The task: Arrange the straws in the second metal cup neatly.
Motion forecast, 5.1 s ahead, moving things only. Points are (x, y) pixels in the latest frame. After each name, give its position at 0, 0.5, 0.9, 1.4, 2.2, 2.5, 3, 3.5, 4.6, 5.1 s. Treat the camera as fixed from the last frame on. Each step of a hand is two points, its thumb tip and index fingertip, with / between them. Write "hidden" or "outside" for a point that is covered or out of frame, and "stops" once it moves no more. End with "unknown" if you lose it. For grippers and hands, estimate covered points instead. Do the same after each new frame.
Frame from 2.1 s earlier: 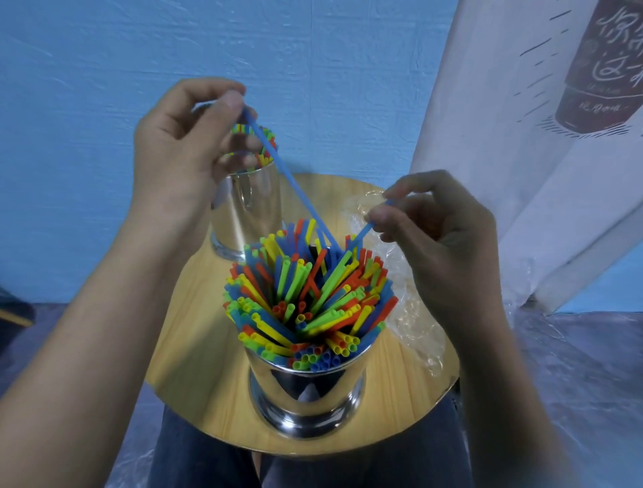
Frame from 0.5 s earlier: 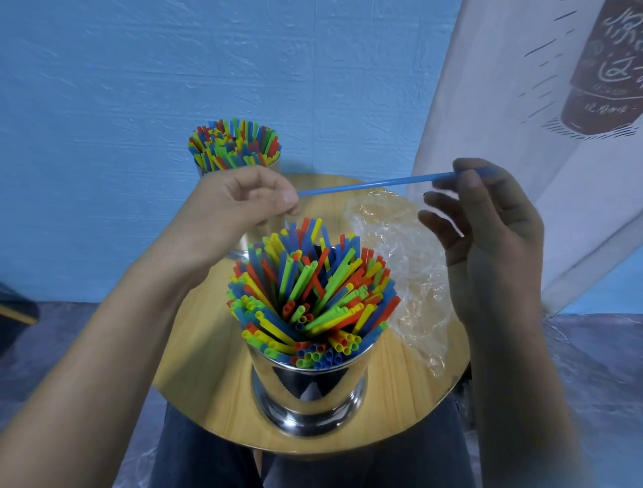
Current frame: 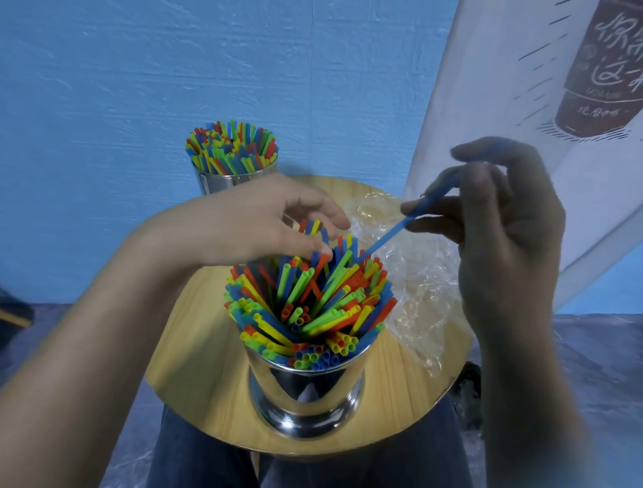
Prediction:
blue straw: (412, 216) (362, 240) (345, 253) hidden hidden hidden hidden hidden hidden hidden
blue straw: hidden hidden hidden hidden (327, 235) (290, 185) (342, 180) (455, 196) hidden (344, 255)
red straw: hidden hidden hidden hidden hidden hidden hidden hidden (293, 161) (371, 173)
left hand: (330, 254)/(349, 231) (348, 255)/(349, 244) (342, 252)/(347, 239) (344, 253)/(341, 236) (323, 196)/(317, 189) (246, 118)/(250, 107) (261, 143)/(258, 144) (326, 235)/(336, 237) (242, 103)/(238, 85) (270, 156)/(266, 152)
right hand: (470, 171)/(456, 162) (375, 221)/(378, 208) (364, 244)/(356, 244) (364, 251)/(362, 253) (365, 244)/(358, 253) (363, 241)/(359, 231) (414, 206)/(407, 201) (535, 163)/(506, 175) (357, 228)/(348, 232) (427, 188)/(419, 179)

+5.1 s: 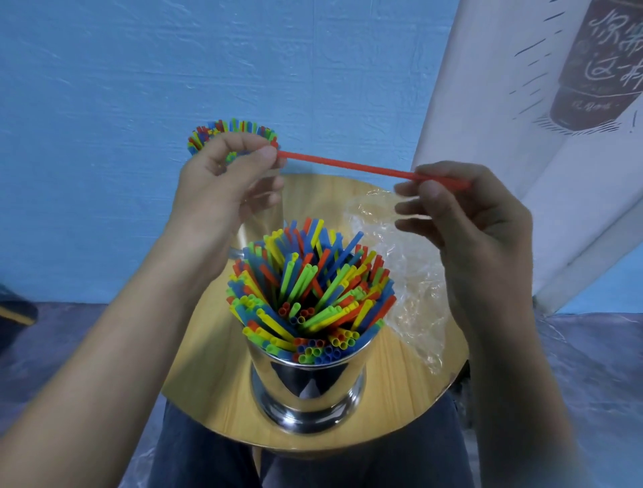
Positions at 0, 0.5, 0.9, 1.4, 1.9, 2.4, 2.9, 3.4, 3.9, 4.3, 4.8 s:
metal cup of colorful straws: (308, 356) (308, 356) (308, 356) (304, 344) (302, 348) (297, 339) (313, 348) stops
red straw: (372, 170) (416, 209) (338, 255) hidden hidden hidden hidden hidden hidden hidden hidden
left hand: (272, 154)/(267, 150) (314, 215)/(333, 211) (313, 216)/(335, 220) (283, 208)/(314, 207) (333, 240)/(347, 223) (312, 211)/(328, 217) (304, 224)/(325, 219) (336, 240)/(349, 218) (321, 230)/(335, 217) (311, 233)/(334, 217) (323, 228)/(333, 222)
right hand: (428, 185)/(420, 176) (465, 169)/(448, 167) (359, 211)/(354, 216) (380, 220)/(358, 231) (376, 251)/(352, 253) (354, 266)/(336, 250) (372, 239)/(344, 241) (371, 237)/(346, 237) (374, 235)/(354, 239) (375, 235)/(355, 231) (370, 237)/(362, 232)

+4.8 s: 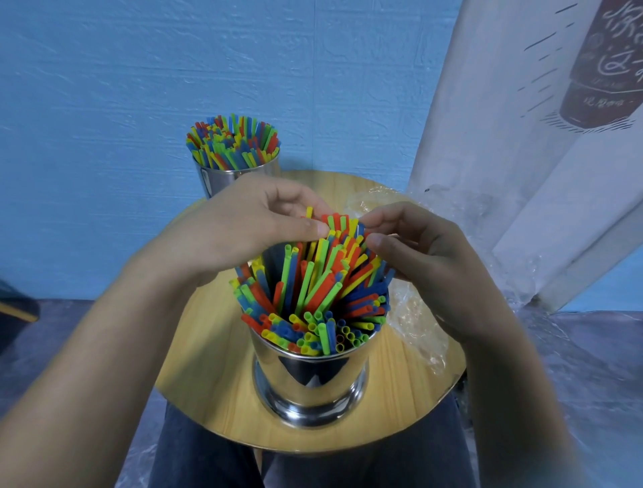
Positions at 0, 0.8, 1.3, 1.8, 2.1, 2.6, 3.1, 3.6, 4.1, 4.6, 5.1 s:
blue straw: hidden hidden hidden hidden hidden hidden hidden (333, 220) (294, 164) (410, 182) (445, 196)
left hand: (324, 227)/(334, 220) (308, 226)/(331, 211) (309, 224)/(330, 213) (312, 225)/(333, 219) (322, 217)/(338, 217) (325, 224)/(333, 221) (333, 229)/(340, 222) (322, 174)/(317, 181) (198, 92)/(204, 91) (298, 197)/(300, 190) (322, 236)/(330, 233)
right hand: (372, 236)/(364, 231) (381, 240)/(368, 228) (368, 243)/(346, 243) (347, 244)/(341, 250) (349, 234)/(347, 241) (348, 239)/(342, 245) (350, 241)/(345, 245) (349, 239)/(351, 232) (357, 227)/(349, 221) (474, 170)/(458, 171) (500, 164)/(483, 176)

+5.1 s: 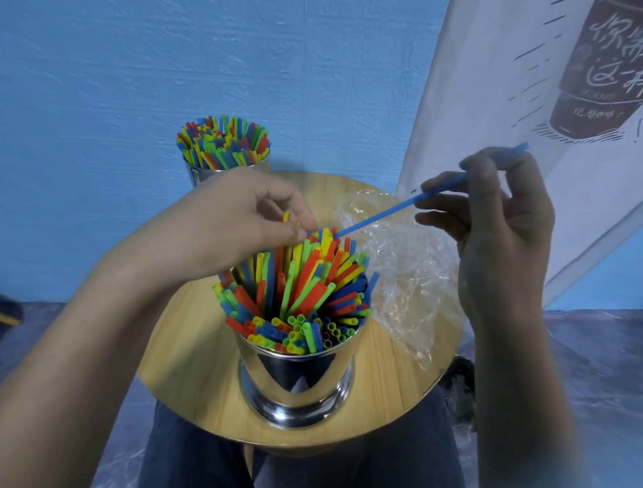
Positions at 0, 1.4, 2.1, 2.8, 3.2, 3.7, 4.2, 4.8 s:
metal cup of colorful straws: (296, 349) (296, 349) (289, 346) (298, 347) (294, 336) stops
left hand: (311, 233)/(318, 230) (305, 234)/(310, 228) (303, 235)/(313, 228) (323, 259)/(320, 239) (304, 238)/(300, 231) (276, 214)/(292, 218) (302, 223)/(308, 218) (317, 248)/(328, 236)
right hand: (477, 163)/(462, 174) (342, 228)/(337, 231) (367, 230)/(349, 236) (361, 242)/(340, 243) (361, 232)/(339, 235) (359, 234)/(333, 230) (358, 237)/(338, 232) (357, 230)/(336, 234)

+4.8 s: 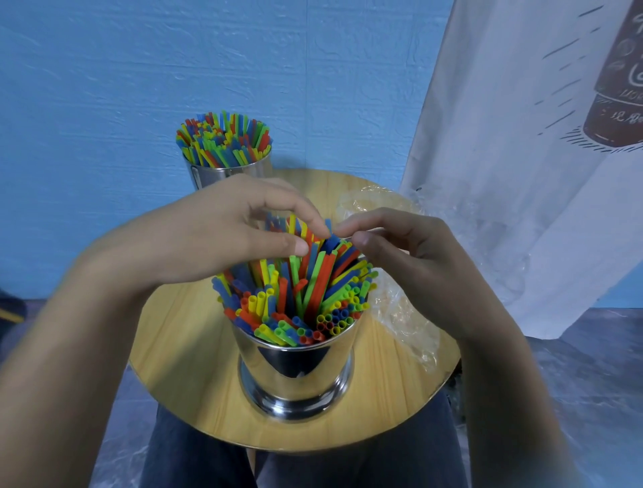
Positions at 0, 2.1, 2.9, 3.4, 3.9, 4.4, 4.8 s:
red straw: hidden (289, 220) (285, 167) (354, 189) (423, 211) (366, 236) (344, 257)
left hand: (321, 250)/(332, 238) (298, 165)/(292, 174) (177, 89)/(186, 104) (279, 184)/(275, 188) (352, 251)/(339, 238) (344, 272)/(338, 252) (333, 233)/(329, 223)
right hand: (361, 231)/(340, 235) (463, 165)/(452, 158) (336, 236)/(329, 205) unknown

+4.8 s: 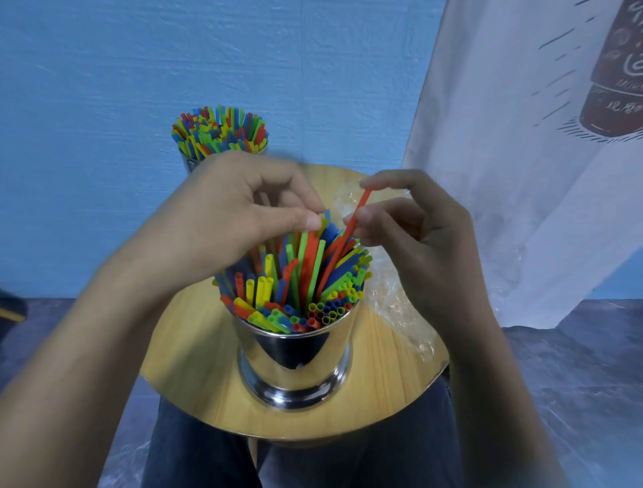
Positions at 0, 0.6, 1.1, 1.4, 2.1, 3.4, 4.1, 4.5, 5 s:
red straw: (341, 247) (324, 263) (320, 248) (320, 249) (314, 265) hidden hidden hidden hidden
red straw: (308, 262) (306, 256) (306, 251) (305, 248) (304, 241) hidden hidden hidden hidden
green straw: hidden hidden hidden hidden (307, 272) (307, 272) (306, 274) (312, 260) (292, 142)
left hand: (329, 222)/(325, 212) (323, 203)/(322, 193) (323, 209)/(316, 195) (322, 212)/(308, 205) (323, 176)/(310, 173) (312, 238)/(323, 233) (332, 248)/(323, 241) (334, 248)/(322, 235) (272, 102)/(266, 112)
right hand: (365, 209)/(364, 189) (336, 228)/(326, 228) (323, 232)/(328, 237) (324, 232)/(331, 237) (327, 226)/(323, 228) (335, 234)/(321, 234) (311, 254)/(307, 261) (328, 226)/(327, 233) (335, 219)/(328, 219)

